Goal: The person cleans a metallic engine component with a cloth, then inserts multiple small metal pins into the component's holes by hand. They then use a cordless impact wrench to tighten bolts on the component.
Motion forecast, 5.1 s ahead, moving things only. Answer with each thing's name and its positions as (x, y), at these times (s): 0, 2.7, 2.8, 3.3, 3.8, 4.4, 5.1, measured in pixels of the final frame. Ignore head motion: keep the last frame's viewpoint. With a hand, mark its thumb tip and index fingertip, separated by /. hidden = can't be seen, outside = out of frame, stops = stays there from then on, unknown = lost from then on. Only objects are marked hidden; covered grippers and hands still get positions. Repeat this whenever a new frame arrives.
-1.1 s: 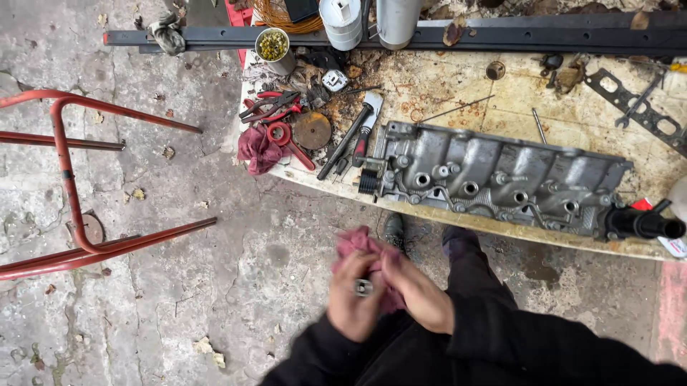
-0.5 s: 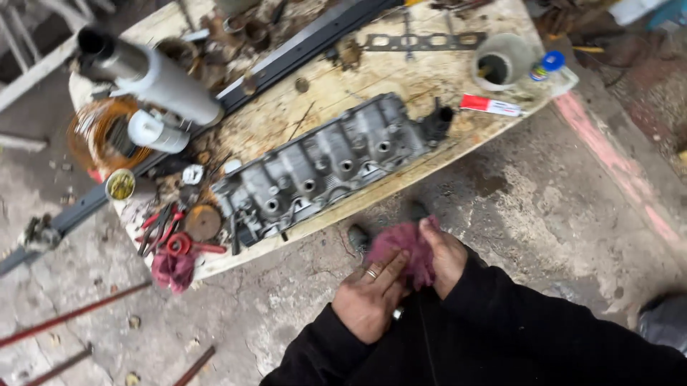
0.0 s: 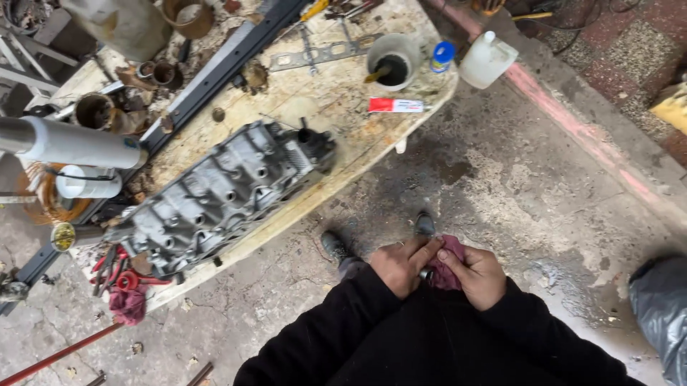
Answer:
pink cleaning cloth: (447, 263) (364, 173) stops
metal socket bit: (425, 274) outside outside outside (460, 311) outside outside
orange and black cordless impact wrench: hidden outside outside (645, 27) (579, 216) (428, 319) outside
left hand: (419, 270)/(438, 240) outside outside outside outside (470, 381)/outside outside
right hand: (444, 256)/(435, 258) outside outside (671, 82)/(641, 82) (556, 257)/(531, 257) (484, 316)/(452, 307) outside

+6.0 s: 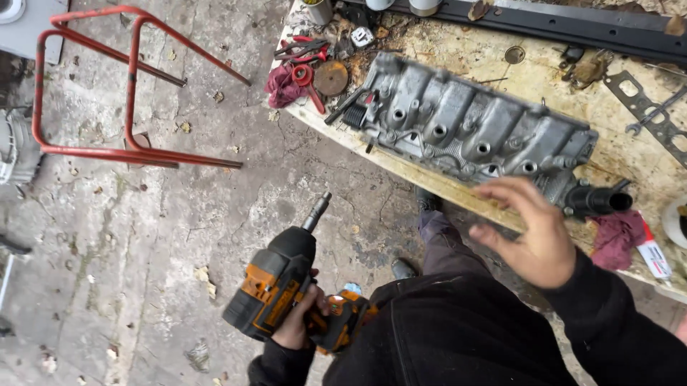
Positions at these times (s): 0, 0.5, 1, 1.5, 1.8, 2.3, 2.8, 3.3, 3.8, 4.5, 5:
metal socket bit: (321, 206) (360, 134) hidden hidden hidden hidden hidden hidden hidden hidden hidden
orange and black cordless impact wrench: (281, 287) (303, 158) (324, 131) (318, 129) (321, 128) (323, 121) (323, 99) (331, 109) (328, 130) (343, 145) (348, 157)
left hand: (316, 291)/(316, 274) (317, 182)/(329, 155) (299, 146)/(292, 132) (297, 148)/(305, 131) (297, 145)/(308, 129) (300, 147)/(305, 132) (308, 127)/(324, 107) (311, 124)/(321, 111) (310, 150)/(320, 138) (322, 167)/(336, 147) (321, 169)/(324, 152)
right hand: (471, 238)/(477, 198) (386, 164)/(416, 107) (387, 163)/(415, 103) (388, 165)/(413, 103) (388, 167)/(413, 102) (388, 164)/(414, 101) (388, 163)/(415, 100) (388, 164)/(416, 100) (388, 161)/(416, 98) (393, 158)/(416, 98) (394, 157)/(416, 97)

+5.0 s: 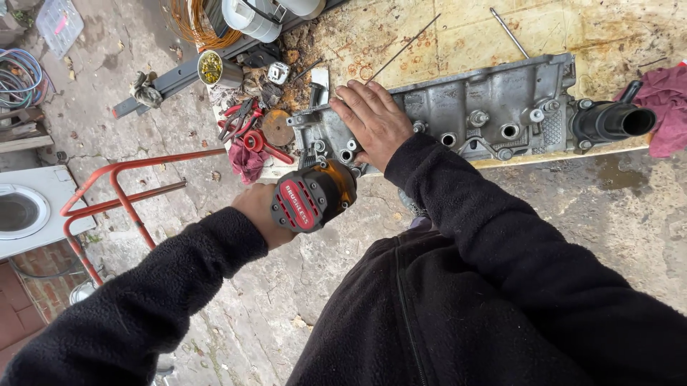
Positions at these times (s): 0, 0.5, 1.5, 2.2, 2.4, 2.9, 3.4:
orange and black cordless impact wrench: (312, 197) (316, 202) (307, 212) (368, 168) (376, 167) (365, 176) (358, 171)
left hand: (297, 227)/(289, 209) (298, 227)/(292, 211) (314, 243)/(313, 227) (359, 207)/(356, 190) (359, 208)/(351, 192) (357, 216)/(360, 195) (360, 215)/(357, 200)
right hand: (356, 160)/(332, 99) (356, 160)/(333, 100) (396, 132)/(418, 48) (460, 128)/(495, 58) (461, 123)/(494, 62) stops

